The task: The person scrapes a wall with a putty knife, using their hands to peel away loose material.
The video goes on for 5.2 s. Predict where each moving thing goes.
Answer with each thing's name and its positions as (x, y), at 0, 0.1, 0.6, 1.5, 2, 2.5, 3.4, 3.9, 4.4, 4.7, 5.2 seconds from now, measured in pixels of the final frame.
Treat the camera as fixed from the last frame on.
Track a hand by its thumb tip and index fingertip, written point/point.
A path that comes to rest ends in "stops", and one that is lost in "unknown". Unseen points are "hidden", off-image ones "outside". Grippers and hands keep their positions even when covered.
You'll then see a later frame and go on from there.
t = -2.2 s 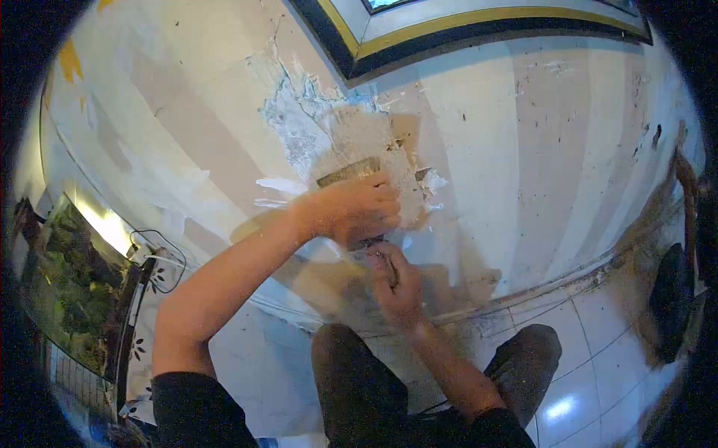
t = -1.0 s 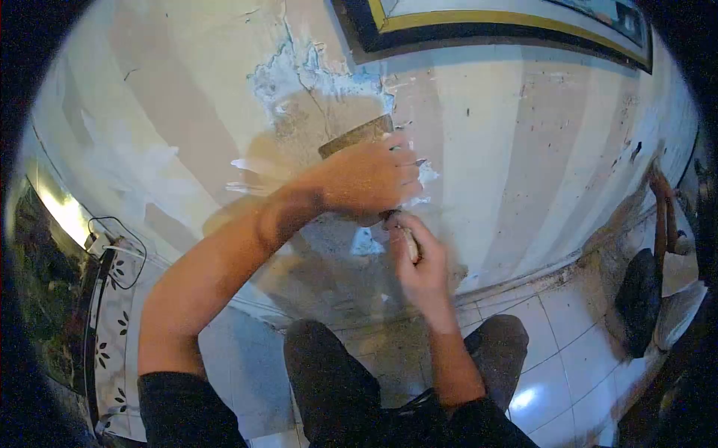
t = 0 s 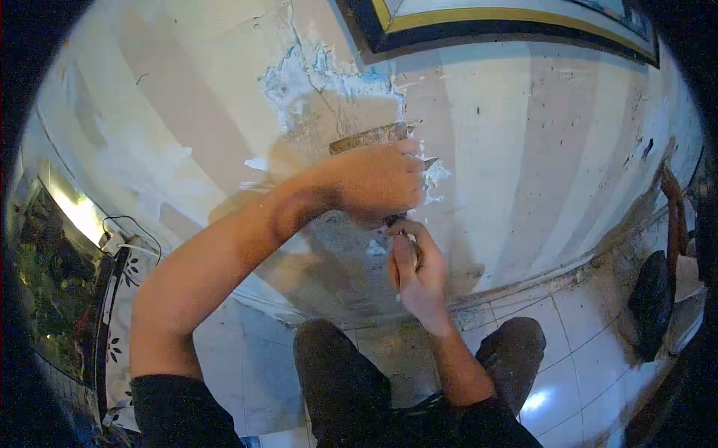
metal putty knife with wooden handle: (381, 181) (382, 179) (396, 169) (390, 157) (387, 147) (397, 132) (389, 185) (388, 150) (394, 159) (397, 153) (409, 150)
left hand: (389, 208)/(396, 198) (390, 207)/(397, 196) (410, 194)/(421, 182) (399, 198)/(411, 180) (404, 186)/(418, 162) (413, 174)/(428, 148) (394, 222)/(412, 203) (399, 191)/(417, 165) (400, 197)/(418, 172) (397, 191)/(418, 169) (419, 185)/(434, 161)
right hand: (397, 238)/(390, 233) (397, 238)/(392, 231) (421, 221)/(413, 215) (403, 222)/(395, 215) (412, 205)/(403, 202) (430, 193)/(423, 185) (406, 247)/(398, 238) (412, 208)/(404, 203) (416, 212)/(410, 208) (420, 208)/(411, 202) (439, 200)/(431, 198)

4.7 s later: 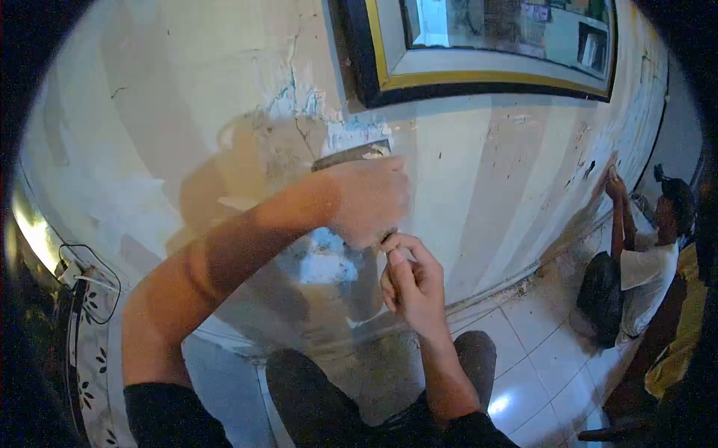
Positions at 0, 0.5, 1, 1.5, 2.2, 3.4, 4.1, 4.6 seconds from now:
metal putty knife with wooden handle: (370, 196) (380, 193) (377, 192) (366, 194) (382, 280) (378, 351) (391, 317) (335, 188)
left hand: (367, 230)/(386, 209) (386, 224)/(401, 202) (387, 221)/(397, 202) (378, 221)/(387, 203) (382, 283)/(400, 255) (384, 320)/(385, 308) (358, 308)/(358, 293) (358, 312)/(357, 294)
right hand: (394, 247)/(384, 241) (409, 238)/(401, 236) (404, 241)/(398, 239) (394, 240)/(386, 238) (418, 304)/(412, 300) (409, 353)/(406, 346) (415, 346)/(413, 337) (340, 271)/(341, 248)

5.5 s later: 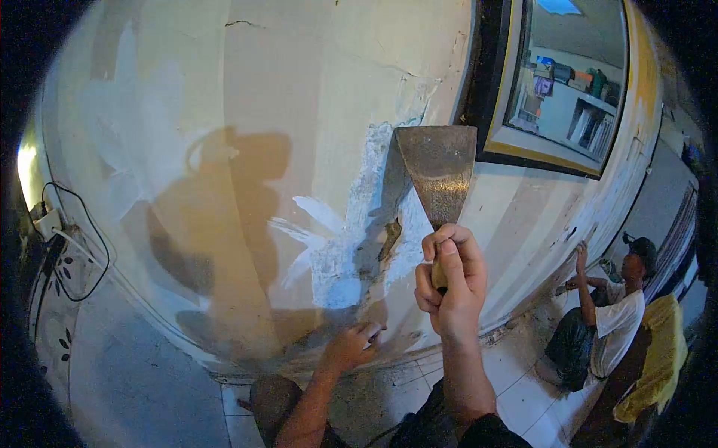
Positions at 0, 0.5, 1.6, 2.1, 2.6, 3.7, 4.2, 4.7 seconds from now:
metal putty knife with wooden handle: (441, 196) (451, 203) (427, 159) (439, 185) (461, 176) (473, 200) (412, 352) (404, 376)
left hand: (377, 341)/(381, 327) (376, 342)/(380, 328) (383, 344)/(386, 331) (384, 350)/(388, 335) (386, 352)/(387, 336) (392, 359)/(388, 345) (370, 375)/(368, 365) (406, 386)/(410, 367)
right hand: (450, 243)/(438, 236) (463, 254)/(450, 253) (438, 217)/(426, 209) (449, 237)/(440, 230) (463, 231)/(454, 223) (471, 257)/(466, 248) (424, 372)/(424, 368) (415, 377)/(418, 372)

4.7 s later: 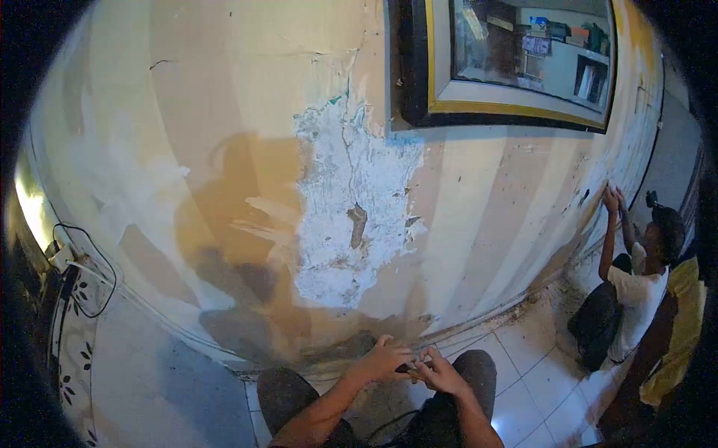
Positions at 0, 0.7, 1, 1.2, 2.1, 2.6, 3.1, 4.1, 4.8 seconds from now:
metal putty knife with wooden handle: (406, 365) (389, 353) (388, 351) (392, 354) (394, 350) (395, 351) (394, 351) (413, 339) (362, 172)
left hand: (409, 375)/(413, 355) (399, 359)/(392, 350) (399, 357)/(391, 350) (402, 358)/(393, 352) (404, 353)/(397, 344) (404, 354)/(396, 348) (403, 356)/(396, 347) (414, 359)/(422, 336) (372, 195)/(397, 178)
right hand: (417, 365)/(421, 361) outside outside outside outside/(453, 437) outside outside (430, 365)/(433, 352) (371, 230)/(386, 199)

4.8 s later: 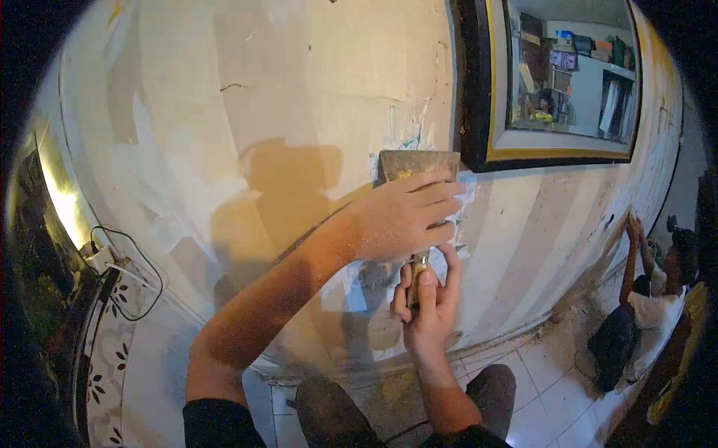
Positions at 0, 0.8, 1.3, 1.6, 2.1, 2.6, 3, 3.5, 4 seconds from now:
metal putty knife with wooden handle: (420, 218) (424, 214) (422, 219) (423, 218) (416, 213) (423, 224) (424, 225) (386, 234) (372, 229)
left hand: (427, 239)/(449, 225) (419, 240)/(443, 220) (421, 239)/(441, 218) (421, 243)/(445, 215) (402, 244)/(435, 217) (414, 246)/(442, 219) (415, 247)/(441, 225) (383, 260)/(407, 234) (374, 257)/(394, 229)
right hand: (427, 272)/(437, 243) (434, 267)/(439, 261) (430, 269)/(436, 263) (434, 265)/(440, 259) (427, 268)/(432, 262) (431, 271)/(438, 265) (428, 274)/(432, 267) (404, 281)/(411, 275) (392, 274)/(399, 271)

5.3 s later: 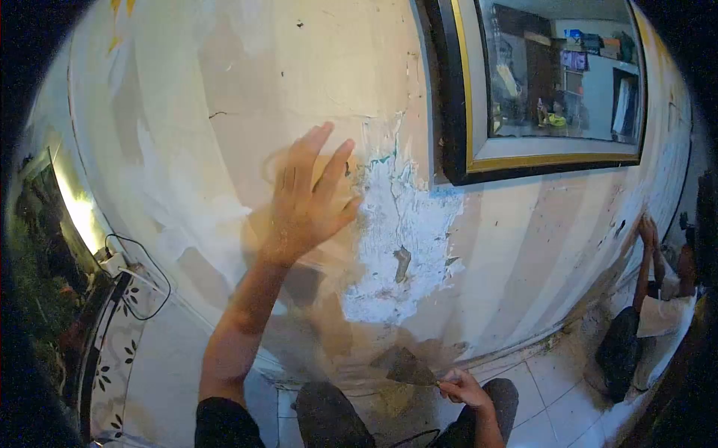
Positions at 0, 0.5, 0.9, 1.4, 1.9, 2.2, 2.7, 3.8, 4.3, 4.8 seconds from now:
metal putty knife with wooden handle: (417, 373) (414, 382) (417, 384) (419, 386) (420, 384) (422, 384) hidden (403, 232) (366, 243) (363, 246)
left hand: (357, 202)/(351, 149) (341, 172)/(346, 155) (362, 185)/(361, 175) (392, 274)/(423, 252) (395, 263)/(427, 232) (374, 217)/(392, 178) (412, 378)/(423, 363) (414, 361)/(416, 346) (412, 362)/(415, 352) (413, 365)/(418, 352)
right hand: (443, 385)/(445, 382) (432, 392)/(437, 388) (433, 392)/(437, 390) (434, 394)/(438, 389) (433, 390)/(436, 384) (434, 391)/(438, 385) (441, 389)/(444, 381) (403, 287)/(424, 248) (389, 281)/(393, 257) (389, 294)/(383, 261)

